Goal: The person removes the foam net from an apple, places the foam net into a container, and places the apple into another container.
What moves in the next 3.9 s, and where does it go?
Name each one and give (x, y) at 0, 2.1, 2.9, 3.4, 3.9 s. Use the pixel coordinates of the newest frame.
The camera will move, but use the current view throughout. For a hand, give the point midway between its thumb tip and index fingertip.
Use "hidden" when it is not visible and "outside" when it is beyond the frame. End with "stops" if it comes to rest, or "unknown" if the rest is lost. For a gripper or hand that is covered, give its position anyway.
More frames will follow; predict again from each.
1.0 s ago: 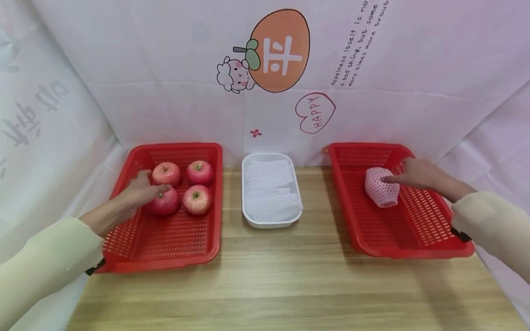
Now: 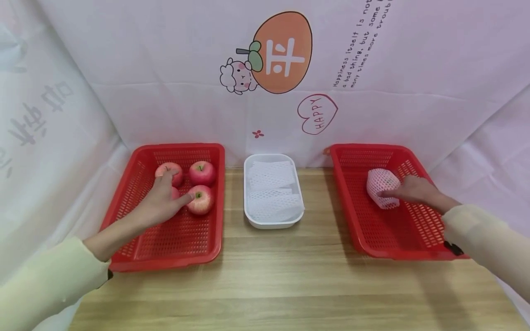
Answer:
red-yellow apple: (383, 187) (388, 180) (375, 171) (362, 172) (339, 192)
white foam net: (383, 188) (387, 181) (373, 173) (358, 175) (334, 193)
left hand: (191, 182) (246, 215) (254, 223) (256, 229) (258, 233)
right hand: (396, 196) (391, 185) (377, 175) (364, 178) (341, 197)

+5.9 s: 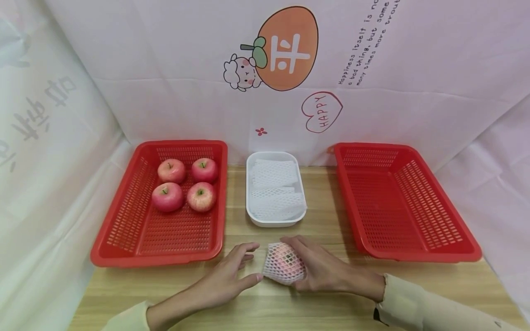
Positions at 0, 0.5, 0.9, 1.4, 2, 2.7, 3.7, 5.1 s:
red-yellow apple: (286, 262) (289, 262) (289, 262) (288, 259) (289, 259) (282, 264) (265, 258) hidden
left hand: (266, 260) (265, 260) (265, 260) (265, 256) (270, 256) (278, 264) (276, 260) unknown

